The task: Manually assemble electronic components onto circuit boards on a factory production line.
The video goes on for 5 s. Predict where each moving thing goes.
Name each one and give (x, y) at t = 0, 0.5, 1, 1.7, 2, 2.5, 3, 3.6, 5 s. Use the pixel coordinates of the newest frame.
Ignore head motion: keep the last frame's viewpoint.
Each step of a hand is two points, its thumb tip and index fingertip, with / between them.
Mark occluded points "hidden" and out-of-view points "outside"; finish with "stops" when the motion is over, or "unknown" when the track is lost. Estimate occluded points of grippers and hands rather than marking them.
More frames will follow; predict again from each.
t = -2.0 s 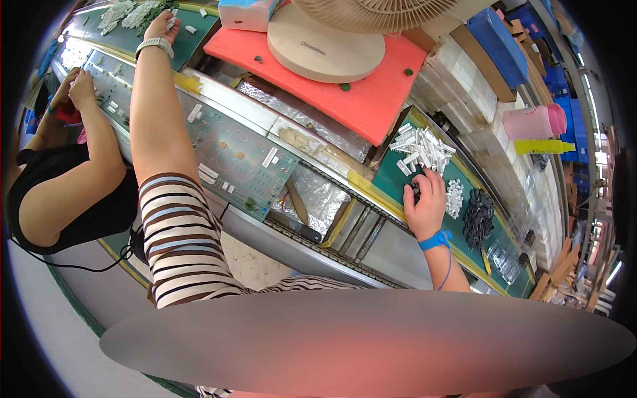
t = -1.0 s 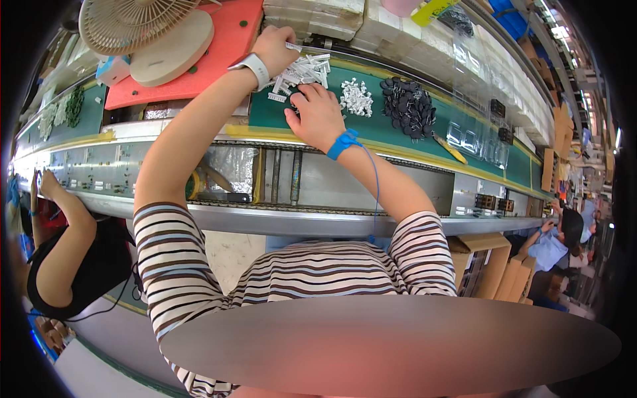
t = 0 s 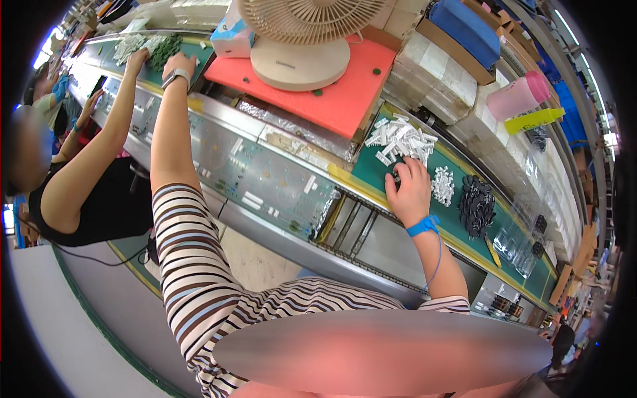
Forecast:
green circuit board: (284, 194) (284, 194) (284, 194) (284, 194) (284, 194) (284, 194) (329, 212) (380, 231) (400, 232)
green circuit board: (219, 154) (219, 154) (219, 154) (219, 154) (219, 154) (220, 159) (262, 184) (325, 221) (336, 225)
left hand: (192, 55)/(186, 56) (198, 39)/(193, 36) (193, 49)/(190, 46) (397, 131)/(408, 113) (406, 149)/(412, 131) (245, 150)/(222, 128) unknown
right hand: (390, 177)/(398, 170) (393, 182)/(400, 174) (389, 180)/(398, 172) (383, 169)/(392, 164) (389, 169)/(398, 166) (388, 165)/(396, 164) (399, 157)/(400, 157) (437, 190)/(436, 187) (421, 250)/(419, 244)

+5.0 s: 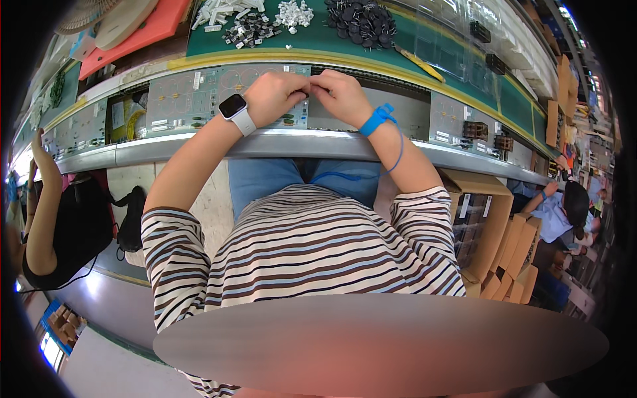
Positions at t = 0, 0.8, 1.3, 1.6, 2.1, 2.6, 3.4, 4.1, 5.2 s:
green circuit board: (182, 101) (182, 101) (187, 101) (206, 96) (208, 97) (208, 97) (221, 87) (214, 97) (214, 97)
green circuit board: (88, 127) (88, 127) (88, 127) (88, 127) (88, 127) (88, 127) (88, 127) (88, 127) (138, 106)
black disc component: hidden hidden (356, 43) (311, 113) (311, 115) (311, 115) hidden hidden hidden
left hand: (301, 97)/(305, 91) (265, 93)/(272, 82) (225, 112)/(225, 95) (250, 113)/(250, 94) (252, 115)/(253, 94) (253, 115)/(252, 96) (267, 96)/(280, 70) (317, 130)/(334, 96) (148, 107)/(129, 95)
right hand: (314, 89)/(308, 84) (345, 57)/(344, 52) (355, 52)/(356, 45) (314, 116)/(311, 111) (316, 118)/(313, 114) (316, 119)/(314, 115) (344, 41)/(357, 37) (373, 34)/(379, 37) (339, 105)/(333, 102)

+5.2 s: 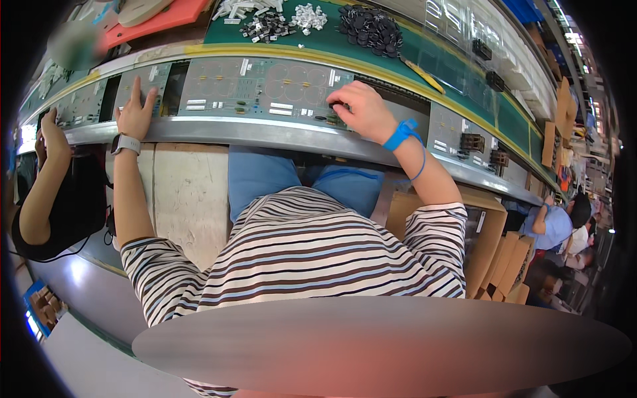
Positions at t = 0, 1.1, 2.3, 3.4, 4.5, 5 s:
green circuit board: (141, 93) (155, 93) (158, 82) stops
black disc component: (332, 104) (315, 113) (318, 112) (321, 116) stops
left hand: (151, 92)/(135, 78) (172, 99)/(154, 77) (301, 120)/(308, 110) (298, 98)/(306, 90) (293, 119)/(301, 106) (285, 118)/(294, 103)
right hand: (339, 106)/(333, 102) (322, 114)/(317, 109) (326, 115)/(322, 112) (325, 117)/(322, 113) (328, 118)/(325, 114) (328, 119)/(326, 116)

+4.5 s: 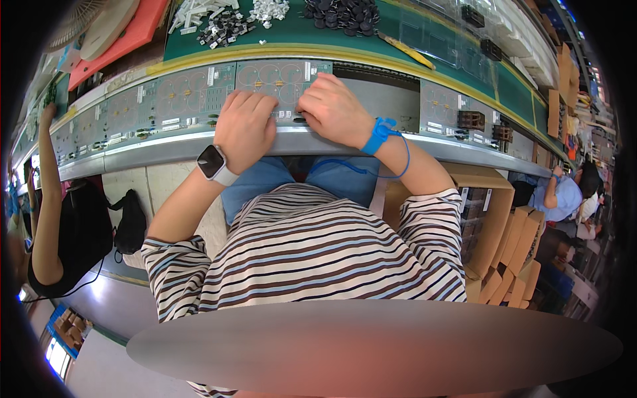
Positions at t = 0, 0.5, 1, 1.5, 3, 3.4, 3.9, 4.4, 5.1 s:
black terminal block: (491, 50) (491, 50) (490, 50) (489, 51) (310, 96) (321, 96) stops
green circuit board: (130, 111) (130, 111) (130, 111) (120, 122) (122, 128) (112, 133) stops
left hand: (270, 120)/(277, 106) (263, 121)/(270, 104) (259, 122)/(268, 100) (147, 125)/(139, 106) (158, 118)/(145, 97) (183, 76)/(180, 58) (197, 48)/(196, 42) (185, 48)/(188, 43) (192, 76)/(192, 69)
right hand: (308, 113)/(304, 110) (309, 115)/(305, 113) (308, 115)/(302, 111) (495, 54)/(493, 40) (309, 86)/(294, 65) (255, 42)/(252, 37) (249, 87)/(248, 85) (251, 82)/(253, 81) (319, 13)/(314, 5)

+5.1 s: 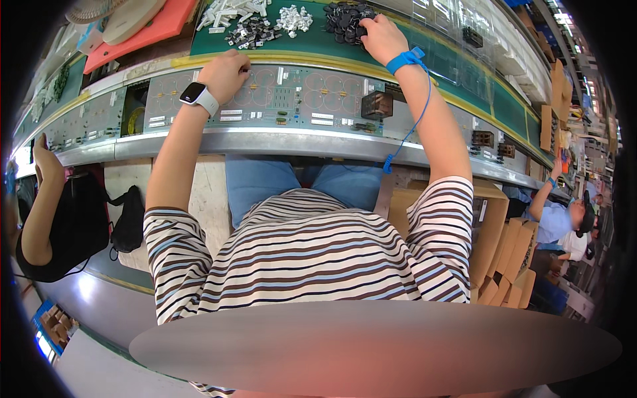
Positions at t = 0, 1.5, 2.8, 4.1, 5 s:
black disc component: hidden (358, 29) (280, 109) (281, 116) (292, 114)
left hand: (244, 71)/(243, 66) (298, 99)/(301, 94) (255, 107)/(259, 99) (224, 109)/(221, 94) (203, 104)/(195, 91)
right hand: (364, 34)/(359, 26) (358, 32)/(354, 27) (288, 110)/(286, 107) (295, 113)/(285, 106) (297, 115)/(295, 112)

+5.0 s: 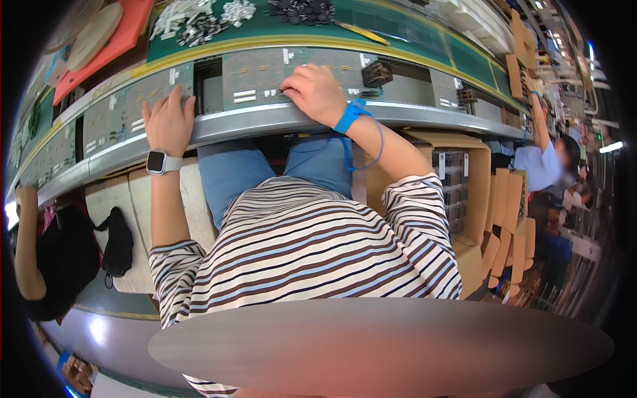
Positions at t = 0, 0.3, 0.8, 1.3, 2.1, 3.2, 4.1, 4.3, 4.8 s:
black terminal block: outside outside outside outside outside outside (311, 34) (306, 52) (311, 62)
black disc component: (283, 91) (284, 90) (287, 89) (290, 89) (290, 90) (305, 78) stops
left hand: (190, 99)/(179, 88) (183, 104)/(174, 92) (178, 105)/(167, 94) (256, 120)/(251, 104) (256, 119)/(250, 101) (249, 121)/(244, 102) (258, 116)/(251, 97) (260, 118)/(251, 99) (255, 118)/(244, 101)
right hand: (286, 93)/(284, 91) (281, 96)/(280, 94) (285, 94)/(285, 92) (295, 92)/(293, 89) (298, 93)/(296, 90) (397, 6)/outside (328, 67)/(317, 42) (328, 78)/(317, 55) (334, 82)/(321, 61)

